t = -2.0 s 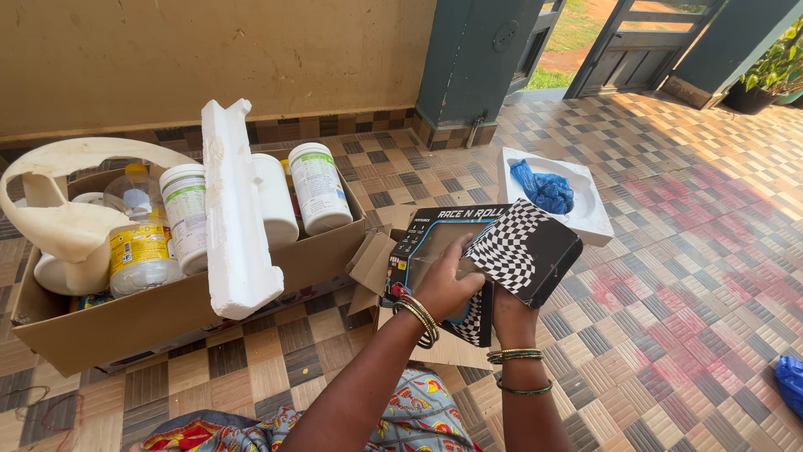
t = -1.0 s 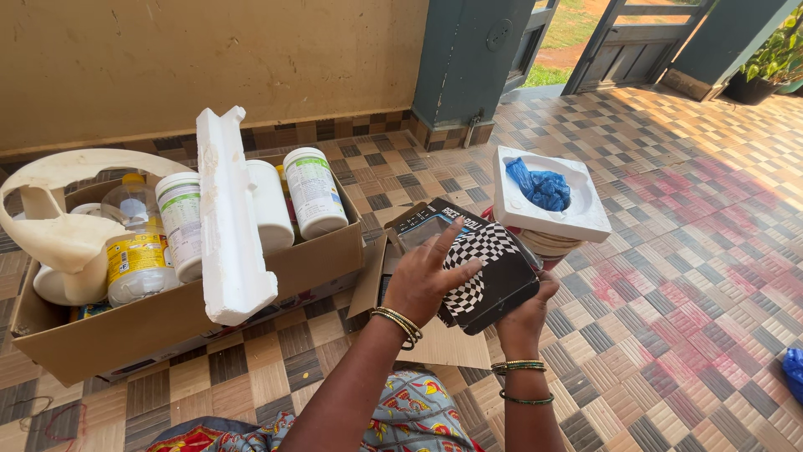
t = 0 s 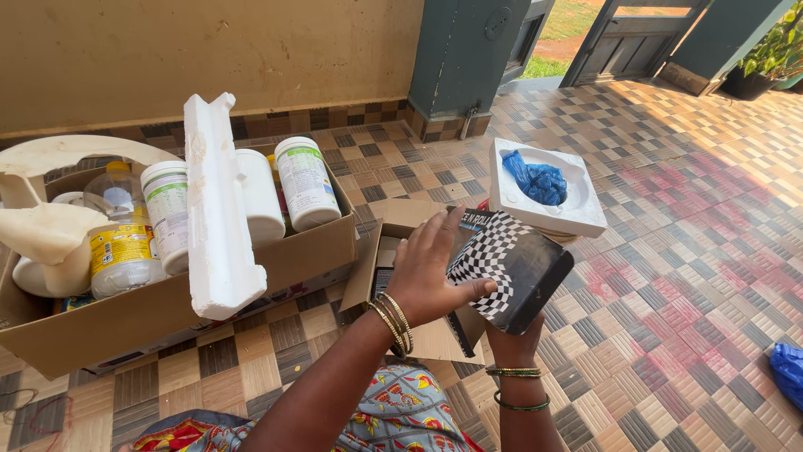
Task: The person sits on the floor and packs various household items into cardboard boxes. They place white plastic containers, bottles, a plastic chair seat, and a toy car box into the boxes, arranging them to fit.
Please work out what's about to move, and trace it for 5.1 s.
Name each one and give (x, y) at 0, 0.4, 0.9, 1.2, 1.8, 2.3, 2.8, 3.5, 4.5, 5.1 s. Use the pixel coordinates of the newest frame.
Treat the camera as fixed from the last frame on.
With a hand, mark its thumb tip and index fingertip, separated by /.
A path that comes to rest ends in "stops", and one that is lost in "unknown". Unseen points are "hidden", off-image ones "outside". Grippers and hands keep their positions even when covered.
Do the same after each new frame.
black Race N Roll toy car box: (499, 267) (480, 281) (456, 287) (448, 277) (441, 279) (439, 292) (438, 284) (472, 268) (442, 283) (446, 299)
left hand: (488, 288)/(455, 208) (488, 320)/(458, 231) (455, 317)/(424, 268) (448, 307)/(415, 268) (436, 326)/(421, 281) (423, 332)/(419, 268) (432, 314)/(415, 270) (458, 324)/(427, 287) (421, 301)/(420, 283) (418, 283)/(420, 283)
right hand: (482, 293)/(502, 274) (474, 317)/(516, 290) (509, 309)/(523, 292) (491, 305)/(509, 283) (497, 306)/(505, 275) (500, 290)/(502, 298) (493, 291)/(491, 294) (507, 297)/(505, 306) (457, 311)/(489, 235) (460, 359)/(448, 294)

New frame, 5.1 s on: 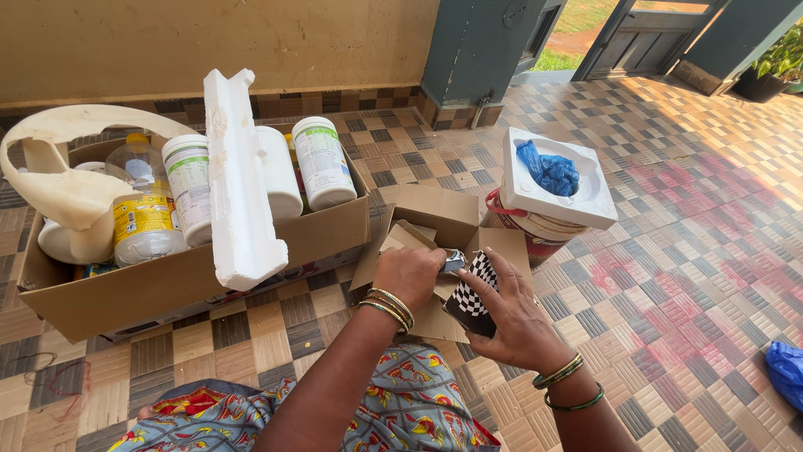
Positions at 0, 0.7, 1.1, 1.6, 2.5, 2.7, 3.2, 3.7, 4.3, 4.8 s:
black Race N Roll toy car box: (460, 279) (469, 272) (458, 260) (462, 266) (446, 255) (457, 246) (443, 256) (435, 272) (439, 265) (502, 230)
left hand: (433, 262)/(435, 263) (456, 276)/(398, 227) (442, 281)/(452, 253) (430, 283)/(443, 238) (419, 261)/(423, 221) (430, 256)/(408, 214) (374, 254)/(373, 239) (352, 262)/(352, 238) (357, 266)/(356, 255) (387, 234)/(355, 203)
right hand: (472, 337)/(464, 273) (488, 294)/(517, 253) (454, 292)/(506, 249) (463, 287)/(542, 257) (427, 323)/(437, 271) (417, 321)/(433, 263) (483, 294)/(503, 273) (587, 243)/(565, 224) (564, 261)/(558, 225) (571, 264)/(598, 254)

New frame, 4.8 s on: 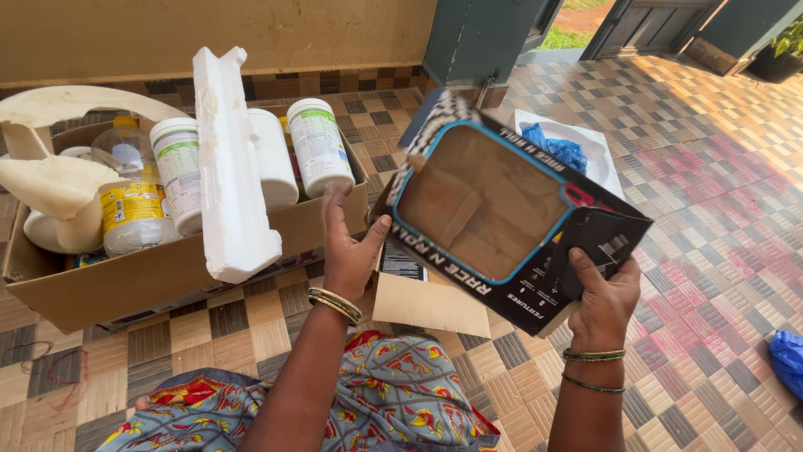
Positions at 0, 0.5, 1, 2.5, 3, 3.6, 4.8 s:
black Race N Roll toy car box: (504, 216) (470, 238) (463, 259) (425, 258) (423, 257) (415, 260) (419, 247)
left hand: (385, 220)/(351, 188) (452, 254)/(426, 233) (426, 263)/(426, 260) (401, 261)/(391, 240) (427, 272)/(414, 263) (429, 307)/(420, 270) (429, 288)/(418, 268)
right hand: (576, 251)/(604, 241) (528, 293)/(526, 284) (558, 308)/(535, 290) (419, 267)/(423, 248) (424, 273)/(421, 265) (423, 276)/(416, 273) (439, 278)/(435, 269)

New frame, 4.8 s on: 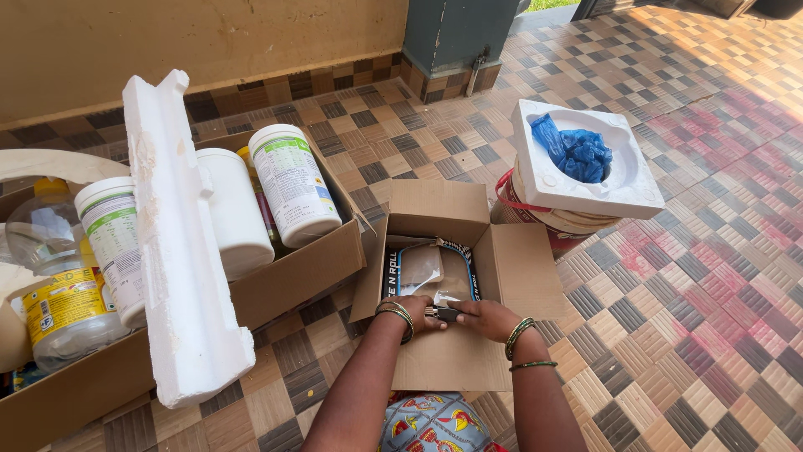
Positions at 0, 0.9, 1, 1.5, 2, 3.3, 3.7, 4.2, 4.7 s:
left hand: (447, 330)/(430, 303) (432, 309)/(419, 291) (428, 308)/(416, 292) (417, 322)/(408, 312) (416, 317)/(405, 307) (437, 334)/(417, 321) (441, 338)/(418, 330) (441, 335)/(409, 333) (439, 329)/(409, 310)
right hand: (457, 318)/(451, 305) (448, 279)/(450, 276) (446, 280)/(448, 278) (435, 284)/(442, 274) (459, 325)/(442, 309) (447, 325)/(431, 297) (447, 321)/(431, 296) (432, 317)/(432, 297) (443, 316)/(460, 307)

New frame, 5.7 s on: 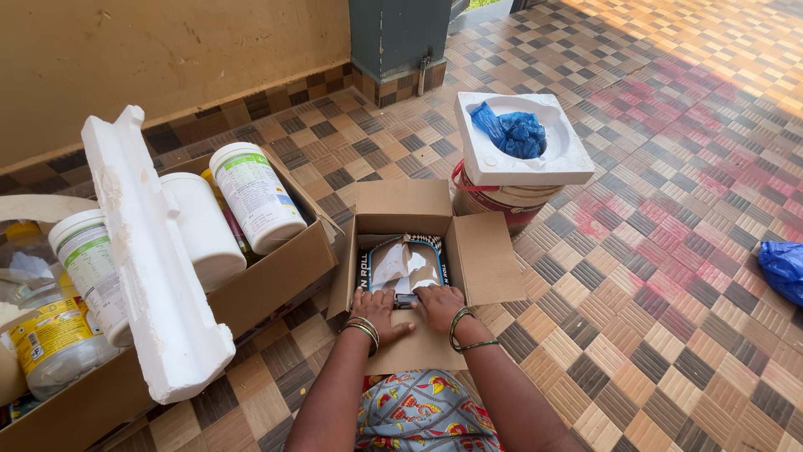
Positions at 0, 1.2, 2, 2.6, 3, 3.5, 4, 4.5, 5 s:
black Race N Roll toy car box: (401, 271) (371, 273) (387, 270) stops
long white styrofoam piece: (151, 255) (151, 255) (155, 260) (127, 216) (294, 131) (447, 199) (407, 300) (421, 317) (455, 290)
left hand: (413, 328)/(387, 291) (360, 342)/(357, 333) (153, 349)/(175, 338) (236, 333)/(219, 311) (302, 346)/(267, 305) (300, 341)/(288, 301) (268, 316)/(278, 296) (267, 318)/(277, 313) (283, 320)/(288, 293)
right hand: (410, 310)/(419, 293) (421, 293)/(411, 259) (360, 361)/(361, 329) (373, 363)/(372, 331) (386, 335)/(386, 306) (493, 289)/(502, 267) (516, 330)/(549, 257) (509, 368)/(519, 289) (523, 331)/(553, 275)

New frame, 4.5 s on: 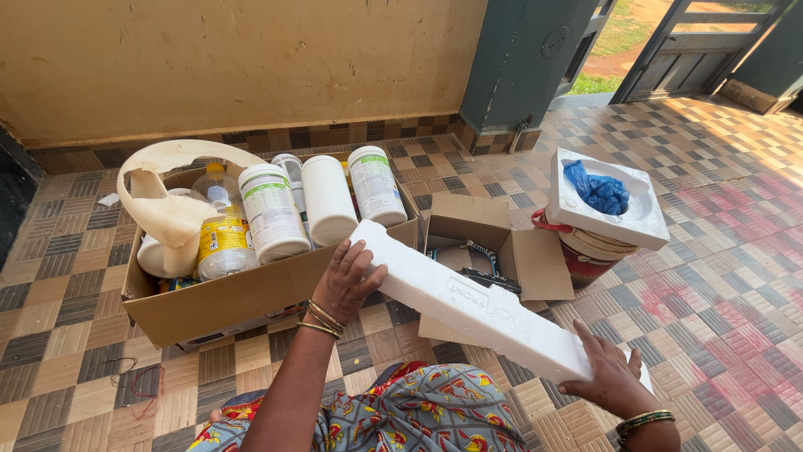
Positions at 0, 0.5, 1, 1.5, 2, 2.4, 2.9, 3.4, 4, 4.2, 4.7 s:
long white styrofoam piece: (489, 311) (525, 294) (497, 261) (455, 246) (472, 260) (486, 260) (571, 245) (626, 191) (611, 207) stops
left hand: (370, 274)/(384, 268) (381, 279)/(395, 257) (508, 337)/(495, 296) (514, 311)/(482, 292) (503, 309)/(485, 304) (498, 322)/(487, 310) (500, 334)/(498, 331) (480, 326)/(481, 323) (477, 324)/(478, 321) (475, 324)/(475, 320) (382, 308)/(382, 303)
right hand: (555, 390)/(579, 324) (576, 359)/(616, 314) (527, 373)/(517, 351) (534, 347)/(549, 319) (515, 344)/(522, 318) (527, 344)/(537, 322) (585, 306)/(602, 294) (638, 222)/(655, 209) (601, 225)/(611, 214) (525, 276)/(530, 266) (406, 331)/(405, 321)

